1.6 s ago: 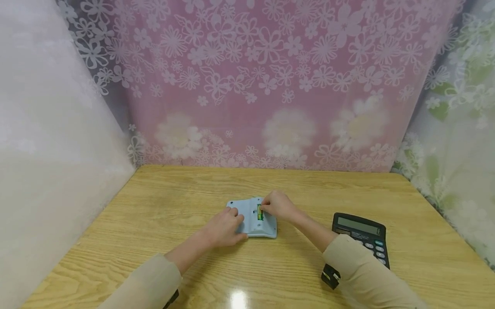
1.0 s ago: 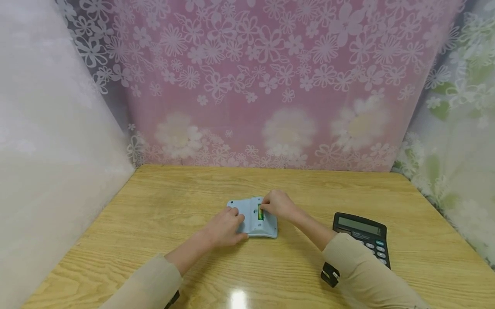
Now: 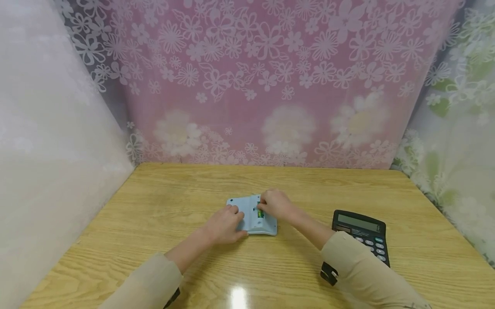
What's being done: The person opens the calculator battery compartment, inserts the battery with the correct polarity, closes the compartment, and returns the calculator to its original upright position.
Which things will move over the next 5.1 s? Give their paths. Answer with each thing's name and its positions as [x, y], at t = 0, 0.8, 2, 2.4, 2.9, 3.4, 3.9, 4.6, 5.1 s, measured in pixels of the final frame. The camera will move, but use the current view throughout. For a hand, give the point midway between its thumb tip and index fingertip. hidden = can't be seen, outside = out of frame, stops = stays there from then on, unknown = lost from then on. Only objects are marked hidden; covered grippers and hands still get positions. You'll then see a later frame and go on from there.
right hand: [265, 208] [265, 208] [265, 207] [266, 208] [271, 208] [286, 201] [299, 205] [299, 206] [302, 215]

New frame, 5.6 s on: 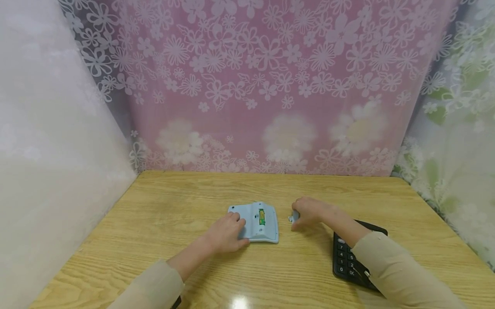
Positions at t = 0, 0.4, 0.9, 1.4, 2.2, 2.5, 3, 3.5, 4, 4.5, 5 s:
light blue battery cover: [295, 217] [294, 218] [290, 216] [283, 213] [265, 213] [263, 214] stops
right hand: [300, 222] [298, 222] [295, 220] [286, 212] [269, 213] [267, 214] [266, 215] [265, 216] [265, 215] [266, 215] [267, 212]

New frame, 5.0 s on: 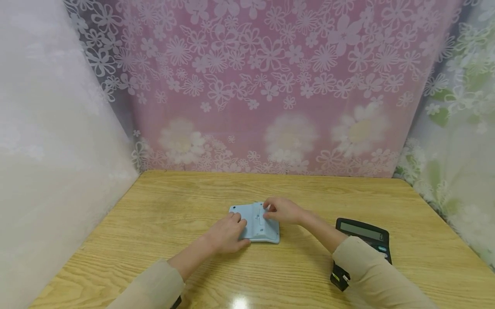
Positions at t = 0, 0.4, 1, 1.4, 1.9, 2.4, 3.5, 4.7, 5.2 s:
right hand: [268, 212] [272, 216] [272, 218] [272, 218] [273, 217] [273, 218] [278, 210] [281, 210] [282, 212]

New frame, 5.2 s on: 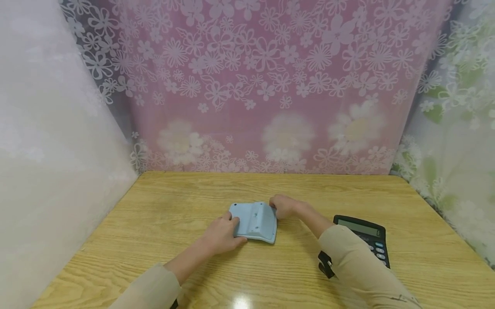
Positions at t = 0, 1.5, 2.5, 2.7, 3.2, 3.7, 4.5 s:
light blue calculator: [253, 221] [261, 204] [281, 184] [287, 185] [303, 181] [316, 175] [331, 179]
light blue battery cover: [259, 216] [265, 197] hidden hidden hidden hidden hidden
left hand: [248, 231] [251, 213] [273, 197] [276, 198] [287, 193] [297, 186] [313, 188]
right hand: [280, 211] [286, 196] [311, 175] [317, 176] [333, 172] [344, 166] [351, 172]

